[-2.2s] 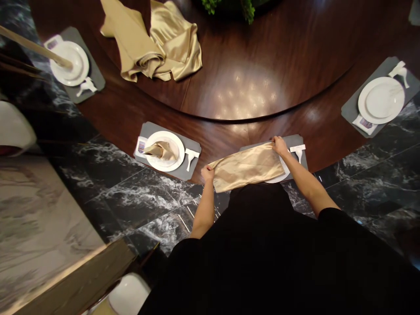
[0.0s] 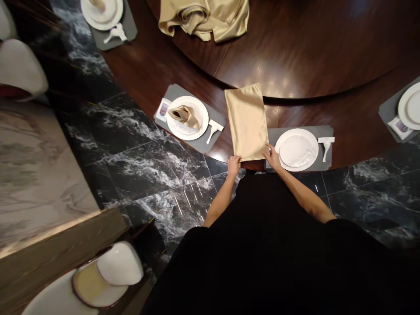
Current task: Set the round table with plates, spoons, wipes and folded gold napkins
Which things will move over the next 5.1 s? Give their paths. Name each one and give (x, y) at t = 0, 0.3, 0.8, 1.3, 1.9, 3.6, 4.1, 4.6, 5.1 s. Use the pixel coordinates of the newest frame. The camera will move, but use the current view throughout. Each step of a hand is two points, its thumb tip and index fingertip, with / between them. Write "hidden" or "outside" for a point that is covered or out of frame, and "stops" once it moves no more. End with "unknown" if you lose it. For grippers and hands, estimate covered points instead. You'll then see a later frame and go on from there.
gold satin napkin: (247, 123) (244, 125) (244, 125) (245, 128) (243, 123) (245, 130) (244, 131) (246, 141) (246, 151)
left hand: (239, 162)/(243, 159) (233, 159)/(232, 160) (232, 153)/(228, 155) (237, 157)/(232, 159) (229, 141)/(225, 144) unknown
right hand: (263, 153)/(264, 150) (262, 160)/(260, 157) (258, 150)/(266, 152) (259, 154)/(266, 153) (261, 136)/(267, 137) (261, 144)/(268, 142) (260, 136)/(267, 133) (257, 147)/(263, 146) unknown

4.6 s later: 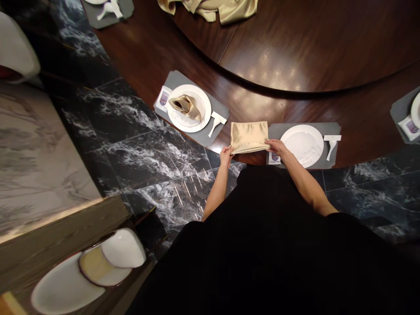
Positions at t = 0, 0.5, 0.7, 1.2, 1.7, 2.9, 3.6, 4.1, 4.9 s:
gold satin napkin: (249, 136) (249, 146) (252, 155) (253, 155) (249, 136) (246, 139) (245, 139) (242, 137) (253, 146)
left hand: (235, 145)/(229, 150) (237, 157)/(229, 160) (241, 166)/(236, 167) (225, 167)/(218, 167) (218, 144)/(216, 146) (238, 150)/(242, 144) (239, 148)/(243, 145) (240, 149)/(240, 143) (253, 152)/(247, 141)

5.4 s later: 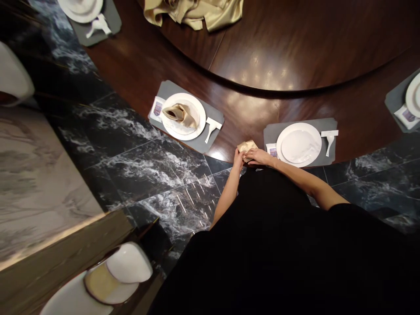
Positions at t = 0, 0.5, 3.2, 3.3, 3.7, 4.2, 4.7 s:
gold satin napkin: (247, 149) (248, 154) (296, 181) (307, 184) (338, 169) (299, 150) (300, 145)
left hand: (246, 151)/(243, 146) (245, 156)/(244, 149) (299, 179)/(297, 185) (310, 180)/(308, 187) (342, 177)/(333, 166) (304, 152)/(300, 148) (306, 148)/(300, 144)
right hand: (248, 162)/(245, 158) (252, 155)/(250, 154) (310, 190)/(303, 173) (324, 192)/(316, 181) (350, 174)/(345, 166) (352, 157)/(350, 155) (349, 146)/(348, 145)

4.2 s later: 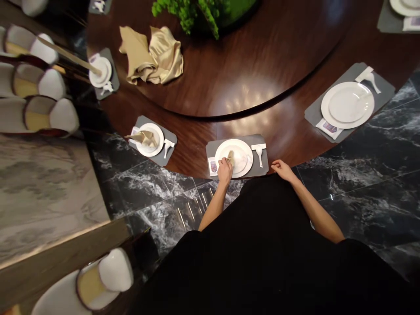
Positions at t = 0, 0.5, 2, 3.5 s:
gold satin napkin: (230, 160) (233, 155) stops
left hand: (229, 161)/(227, 158) (232, 157)/(228, 155) (229, 169)/(228, 169) (214, 165)/(214, 162)
right hand: (271, 164)/(272, 163) (271, 154)/(271, 154) (241, 142)/(238, 142) (249, 129)/(250, 133)

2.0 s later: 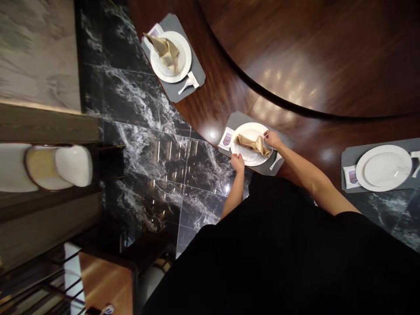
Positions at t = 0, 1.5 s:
left hand: (239, 155)/(237, 154) (227, 142)/(229, 139)
right hand: (266, 139)/(263, 136) (284, 133)/(281, 135)

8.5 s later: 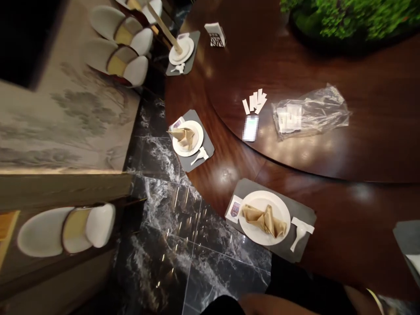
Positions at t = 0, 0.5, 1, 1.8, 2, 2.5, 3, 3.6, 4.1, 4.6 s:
gold satin napkin: hidden hidden outside hidden hidden hidden hidden hidden outside (358, 225)

